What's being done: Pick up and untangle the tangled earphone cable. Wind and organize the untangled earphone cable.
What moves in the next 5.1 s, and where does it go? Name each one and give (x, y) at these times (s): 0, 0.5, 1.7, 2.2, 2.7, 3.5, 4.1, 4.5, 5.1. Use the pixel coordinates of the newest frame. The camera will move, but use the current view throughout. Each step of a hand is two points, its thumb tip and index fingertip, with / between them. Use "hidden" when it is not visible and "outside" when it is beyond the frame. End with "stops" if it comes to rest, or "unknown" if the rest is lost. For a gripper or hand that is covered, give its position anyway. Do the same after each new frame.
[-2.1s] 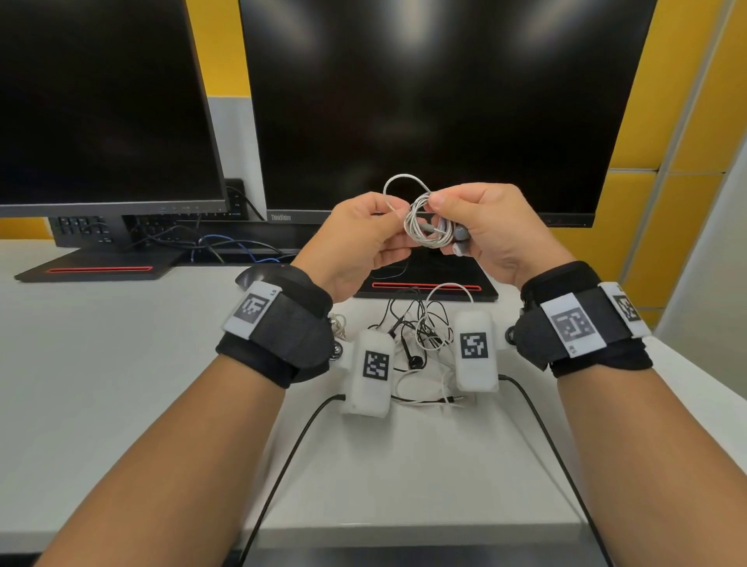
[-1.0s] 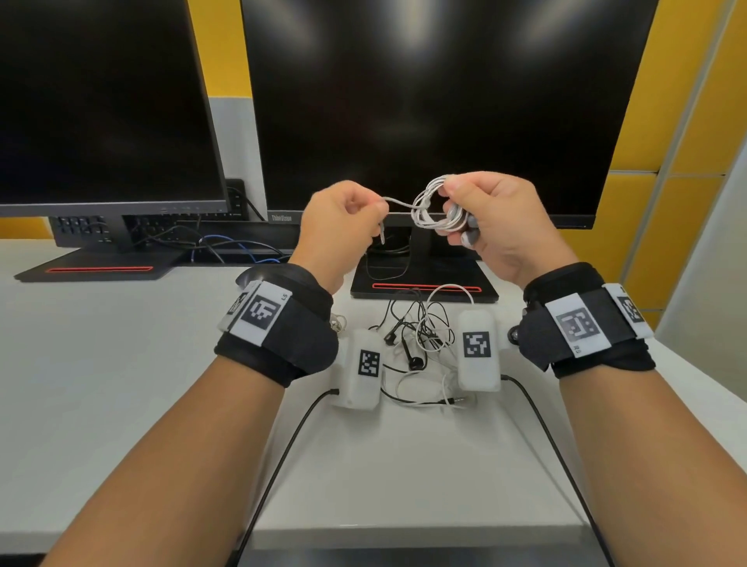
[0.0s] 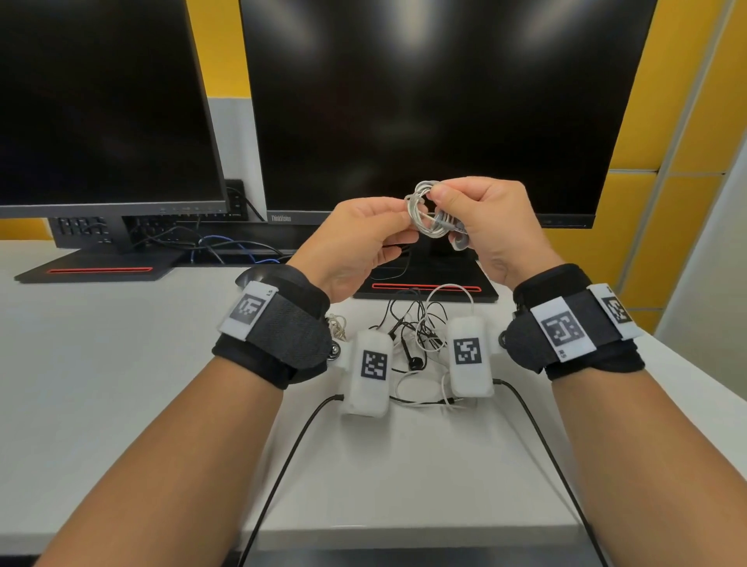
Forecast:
coiled grey-white earphones: (431, 212) (428, 225) hidden hidden (449, 311) stops
white earphones: (433, 339) (433, 339) (433, 339) (433, 339) (436, 329) (461, 201) (466, 209) (454, 200) (408, 185)
black earphones: (410, 339) (410, 339) (410, 339) (410, 339) (407, 343) (456, 211) (465, 243) (464, 210) (411, 212)
left hand: (418, 208)/(433, 211) (429, 220)/(449, 232) (436, 289)/(429, 290) (444, 276)/(449, 276) (437, 307)/(442, 308) (467, 193)/(469, 172) (454, 187)/(461, 191) (450, 166)/(470, 188) (398, 144)/(408, 148)
right hand: (435, 186)/(425, 188) (427, 192)/(417, 196) (470, 292)/(461, 298) (464, 292)/(462, 291) (456, 285)/(449, 295) (466, 174)/(458, 168) (484, 98)/(445, 176) (441, 105)/(431, 134) (411, 210)/(413, 191)

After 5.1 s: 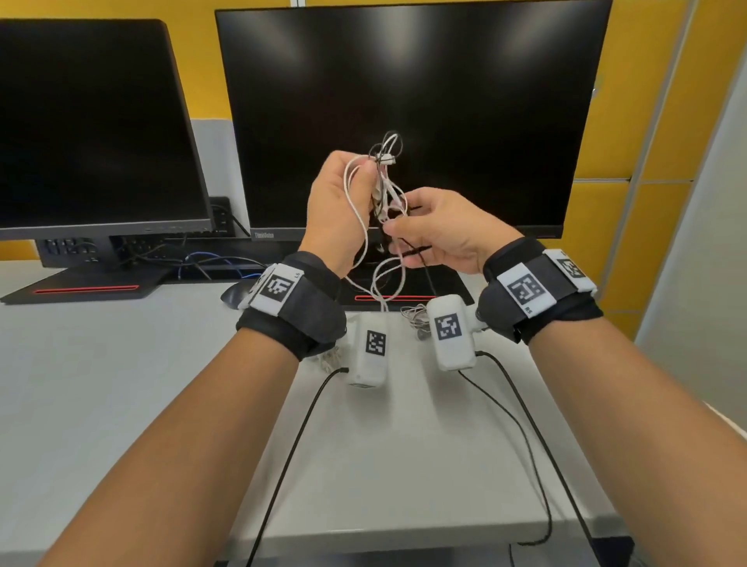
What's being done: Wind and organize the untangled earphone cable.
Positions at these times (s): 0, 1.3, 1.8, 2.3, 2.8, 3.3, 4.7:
white earphones: (379, 205) (393, 232) (396, 236) (393, 251) (393, 239) (420, 245) (382, 256)
black earphones: (388, 228) (391, 261) (394, 257) (394, 264) (385, 230) (430, 244) (384, 300)
left hand: (368, 167)/(378, 171) (390, 215)/(409, 222) (398, 229)/(414, 223) (404, 232)/(392, 234) (345, 207)/(335, 201) (382, 212)/(391, 234) (353, 190)/(359, 211)
right hand: (384, 228)/(386, 209) (378, 266)/(376, 255) (384, 232)/(378, 236) (386, 235)/(382, 242) (433, 223)/(421, 231) (463, 181)/(424, 219) (409, 261)/(410, 266)

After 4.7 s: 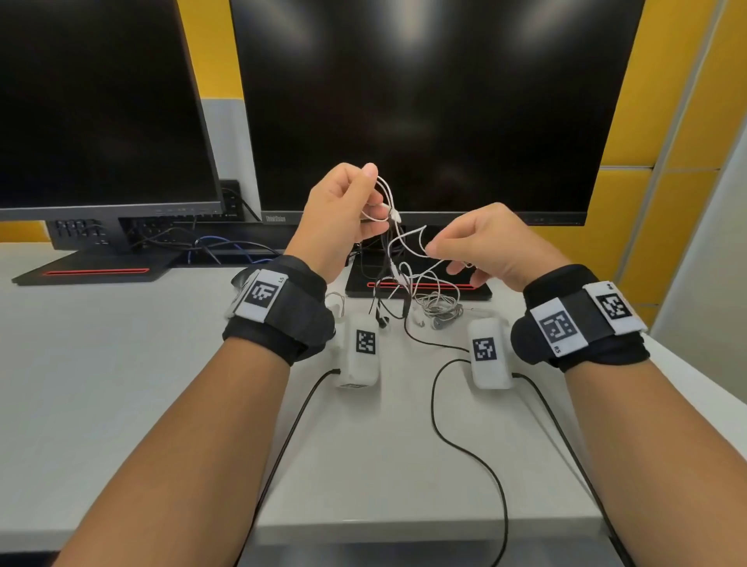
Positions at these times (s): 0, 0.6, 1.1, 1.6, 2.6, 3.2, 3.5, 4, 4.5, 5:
white earphones: (399, 240) (411, 231) (421, 234) (436, 228) (415, 229) (401, 233) (397, 242) (405, 268) (405, 267) (416, 285)
black earphones: (399, 286) (415, 277) (431, 263) (437, 245) (432, 246) (433, 256) (445, 244) (435, 245) (456, 226) (464, 232)
left hand: (371, 169)/(377, 191) (401, 194)/(416, 183) (431, 244)/(416, 193) (407, 254)/(413, 246) (423, 231)/(423, 229) (380, 185)/(394, 221) (398, 224)/(401, 214) (421, 224)/(427, 230) (418, 216)/(433, 236) (419, 250)/(421, 240)
right hand: (427, 246)/(428, 251) (415, 224)/(411, 233) (431, 205)/(425, 213) (468, 190)/(454, 187) (452, 187)/(433, 194) (446, 212)/(448, 240) (471, 176)/(449, 201) (454, 195)/(448, 214) (492, 180)/(486, 184) (512, 165)/(497, 183)

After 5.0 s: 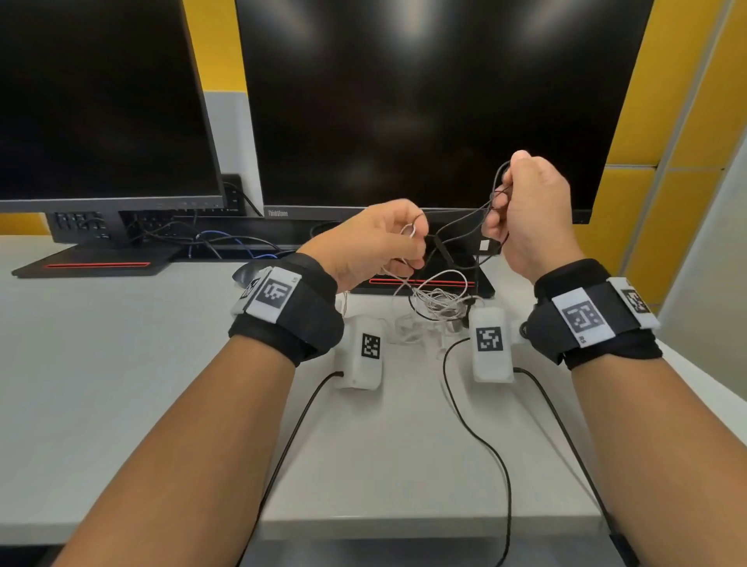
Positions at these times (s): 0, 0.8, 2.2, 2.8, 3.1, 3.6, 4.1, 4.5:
white earphones: (420, 281) (395, 214) (421, 263) (414, 262) (414, 262) (408, 265) (401, 274) (416, 321)
black earphones: (469, 228) (469, 262) (453, 269) (447, 262) (447, 259) (449, 251) (457, 239) (455, 216)
left hand: (423, 245)/(426, 236) (352, 156)/(376, 174) (420, 222)/(424, 224) (408, 211)/(412, 215) (415, 210)/(422, 210) (412, 199)/(419, 197) (389, 220)/(394, 222) (444, 263)/(456, 238)
right hand: (518, 161)/(503, 179) (477, 243)/(487, 254) (443, 216)/(448, 253) (437, 213)/(433, 243) (452, 211)/(453, 235) (449, 208)/(450, 238) (474, 171)/(475, 205) (496, 141)/(469, 163)

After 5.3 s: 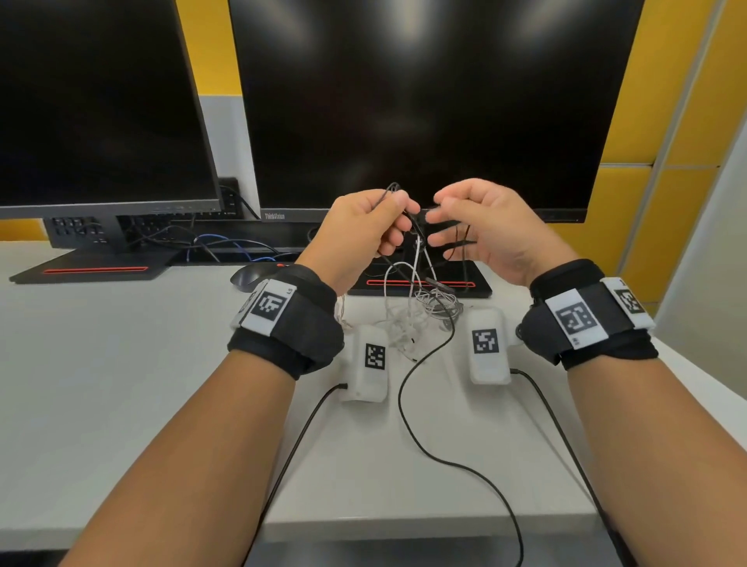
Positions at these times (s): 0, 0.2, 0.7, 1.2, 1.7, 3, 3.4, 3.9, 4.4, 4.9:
white earphones: (407, 306) (409, 301) (408, 298) (408, 297) (407, 303) (414, 330) stops
black earphones: (420, 240) (419, 239) (411, 234) (408, 227) (410, 227) (410, 216) (415, 215) (412, 239) (400, 224) (407, 250)
left hand: (399, 195)/(419, 211) (394, 184)/(414, 201) (399, 190)/(419, 202) (404, 189)/(422, 196) (418, 192)/(433, 198) (377, 185)/(397, 203) (366, 189)/(386, 203) (411, 216)/(426, 221) (397, 209)/(408, 217) (410, 216)/(416, 228)
right hand: (440, 200)/(431, 196) (436, 222)/(425, 221) (413, 231)/(420, 219) (405, 234)/(411, 218) (404, 234)/(419, 215) (466, 194)/(449, 177) (479, 183)/(457, 163) (458, 193)/(437, 166) (501, 186)/(502, 176) (432, 211)/(421, 235)

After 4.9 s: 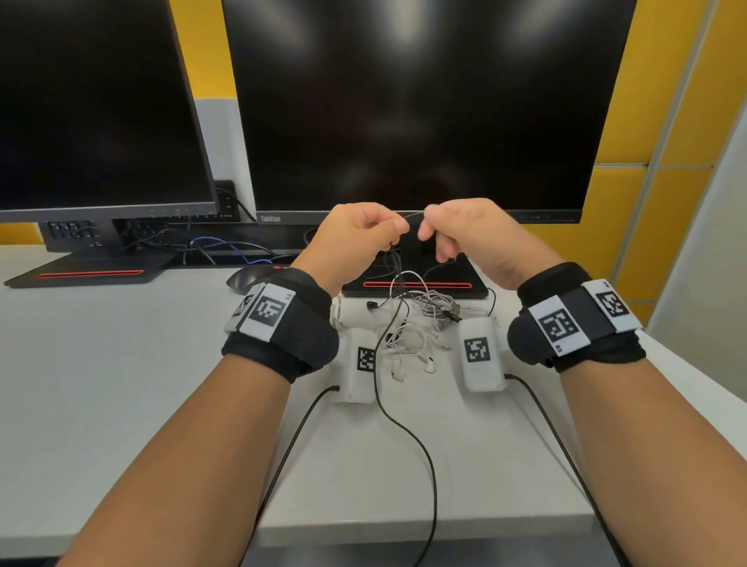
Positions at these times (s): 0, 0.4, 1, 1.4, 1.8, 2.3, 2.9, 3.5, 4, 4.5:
black earphones: (403, 251) (408, 239) (413, 263) (416, 254) (447, 248) (421, 242) (432, 264) (429, 223) (411, 251) (433, 245)
left hand: (405, 218)/(411, 229) (400, 236)/(413, 252) (412, 228)/(424, 243) (411, 221)/(410, 233) (426, 261)/(411, 288) (420, 219)/(414, 201) (408, 213)/(418, 202) (393, 199)/(399, 211) (401, 190)/(423, 194) (423, 217)/(446, 226)
right hand: (427, 213)/(416, 236) (499, 157)/(476, 159) (443, 206)/(427, 177) (449, 192)/(433, 208) (492, 158)/(473, 153) (443, 179)/(426, 187) (415, 195)/(405, 227) (489, 149)/(476, 162) (432, 178)/(400, 196) (441, 171)/(411, 170)

